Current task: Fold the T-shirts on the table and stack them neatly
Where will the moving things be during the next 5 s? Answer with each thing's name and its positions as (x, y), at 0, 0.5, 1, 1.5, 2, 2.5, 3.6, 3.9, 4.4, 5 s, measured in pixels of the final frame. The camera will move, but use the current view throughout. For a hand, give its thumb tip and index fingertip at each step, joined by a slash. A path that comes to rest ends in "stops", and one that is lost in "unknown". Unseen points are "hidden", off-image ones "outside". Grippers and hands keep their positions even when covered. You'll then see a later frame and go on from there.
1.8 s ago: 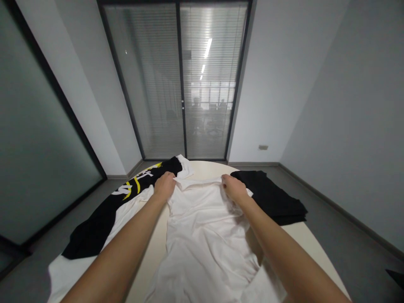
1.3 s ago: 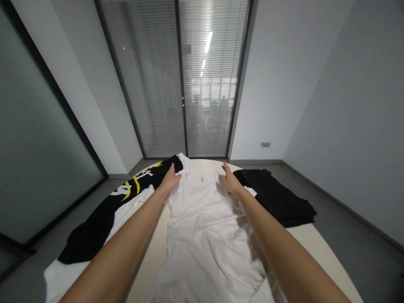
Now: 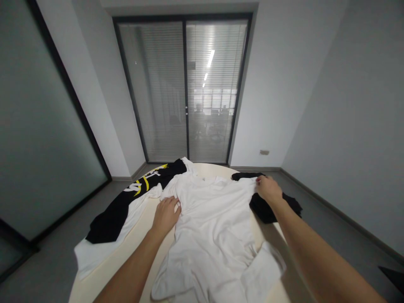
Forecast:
plain white T-shirt: (210, 229) (205, 229) (204, 230) (205, 230) (205, 228) (205, 227) (205, 213) (205, 213) (206, 210) (207, 205)
left hand: (178, 207)/(179, 201) (174, 203)/(177, 202) (165, 200)/(163, 195) (162, 199)/(167, 193) (166, 208)/(162, 198) (163, 198)/(163, 193) (163, 197)/(161, 193) (162, 203)/(162, 196) (158, 195)/(157, 195) (181, 227)/(187, 215)
right hand: (260, 182)/(258, 180) (226, 210)/(227, 207) (241, 210)/(244, 205) (248, 205)/(240, 196) (244, 200)/(242, 190) (248, 210)/(246, 201) (244, 197)/(245, 192) (245, 200)/(242, 195) (251, 195)/(249, 194) (214, 241)/(208, 225)

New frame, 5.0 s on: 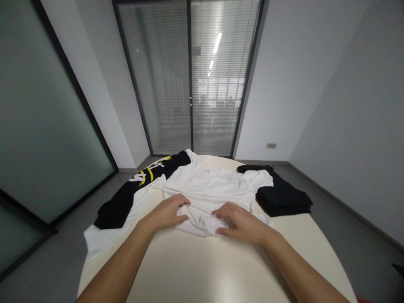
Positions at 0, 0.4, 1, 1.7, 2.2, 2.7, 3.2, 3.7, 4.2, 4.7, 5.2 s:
plain white T-shirt: (211, 197) (211, 197) (210, 199) (211, 217) (208, 212) (209, 210) (209, 210) (210, 211) (208, 224) (209, 232) (208, 230)
left hand: (185, 217)/(191, 206) (172, 196)/(179, 190) (175, 203)/(184, 199) (180, 213)/(176, 227) (181, 220)/(181, 209) (189, 219)/(190, 214) (188, 215)/(188, 214) (196, 237)/(198, 205) (189, 266)/(194, 210) (196, 273)/(192, 228) (194, 197)/(189, 189)
right hand: (218, 232)/(212, 216) (221, 233)/(214, 219) (230, 237)/(231, 231) (240, 239)/(239, 237) (234, 223)/(231, 205) (222, 257)/(216, 249) (220, 260)/(216, 259) (217, 282)/(198, 227) outside/(194, 232) outside/(195, 264) (215, 197)/(217, 197)

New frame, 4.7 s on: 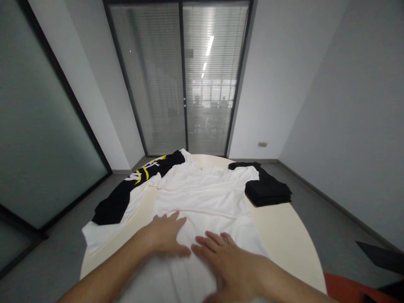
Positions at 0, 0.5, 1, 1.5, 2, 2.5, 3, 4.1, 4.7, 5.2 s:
plain white T-shirt: (202, 221) (201, 221) (201, 224) (199, 233) (200, 227) (200, 225) (199, 230) (202, 216) (200, 212) (198, 212)
left hand: (190, 255)/(187, 219) (189, 192)/(184, 186) (178, 185)/(179, 183) (182, 207)/(180, 196) (185, 199)/(182, 193) (185, 189)/(185, 187) (185, 203)/(184, 193) (192, 195)/(188, 185) (192, 193)/(188, 183) (166, 180)/(167, 182)
right hand: (206, 294)/(189, 248) (208, 191)/(209, 191) (220, 184)/(217, 188) (218, 201)/(213, 200) (212, 196)/(215, 197) (214, 190)/(213, 189) (214, 200)/(214, 195) (214, 180)/(215, 180) (207, 173)/(208, 172) (202, 175)/(203, 176)

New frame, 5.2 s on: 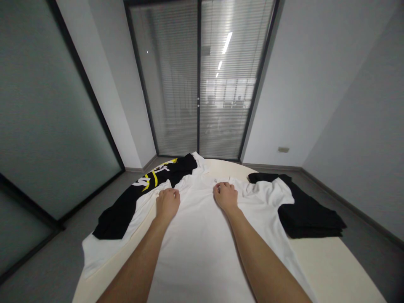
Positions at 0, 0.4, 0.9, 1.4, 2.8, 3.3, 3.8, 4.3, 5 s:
left hand: (176, 191)/(176, 192) (176, 189)/(177, 192) (167, 176)/(167, 171) (169, 175)/(164, 177) (164, 175)/(163, 168) (174, 189)/(176, 182) (173, 203)/(167, 195) (172, 205)/(172, 201) (168, 204)/(174, 202)
right hand: (216, 188)/(217, 187) (217, 188)/(217, 187) (215, 188)/(216, 187) (214, 190)/(216, 186) (182, 223)/(183, 198) (193, 197)/(194, 186) (198, 187)/(196, 185) (198, 189)/(197, 186) (200, 194)/(199, 192)

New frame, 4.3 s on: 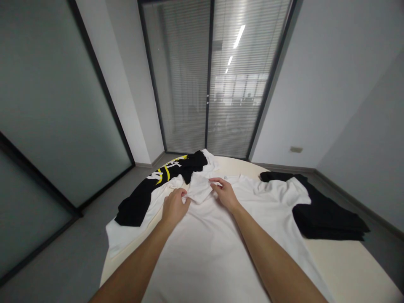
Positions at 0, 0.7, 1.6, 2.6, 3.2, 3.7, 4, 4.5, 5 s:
plain white T-shirt: (220, 232) (220, 232) (217, 229) (227, 233) stops
left hand: (185, 199)/(185, 195) (182, 198)/(187, 196) (187, 197)/(185, 197) (198, 207)/(199, 195) (198, 207)/(199, 196) unknown
right hand: (211, 184)/(209, 182) (213, 190)/(211, 188) (192, 176)/(196, 177) (278, 177)/(293, 176) (292, 176)/(295, 185) (293, 185)/(294, 181) unknown

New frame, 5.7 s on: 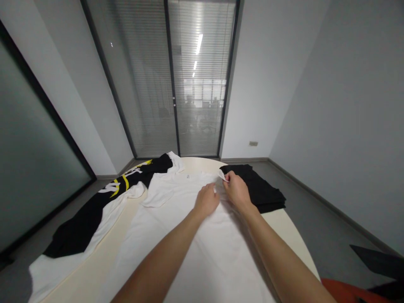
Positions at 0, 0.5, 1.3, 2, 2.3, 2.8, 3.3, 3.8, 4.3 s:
plain white T-shirt: (188, 229) (186, 231) (187, 233) (188, 234) (187, 235) (186, 234) (185, 233) (184, 234) (181, 235)
left hand: (216, 193)/(215, 184) (210, 192)/(213, 189) (203, 196)/(207, 197) (208, 209)/(206, 196) (208, 212)/(207, 198) (209, 207)/(207, 195) (209, 207)/(207, 195) (205, 201)/(206, 194) (200, 200)/(204, 192)
right hand: (226, 182)/(226, 181) (212, 198)/(213, 191) (229, 205)/(224, 203) (217, 208)/(214, 196) (215, 207)/(214, 196) (215, 200)/(214, 195) (228, 192)/(229, 194) (214, 189)/(217, 188) (202, 206)/(208, 201)

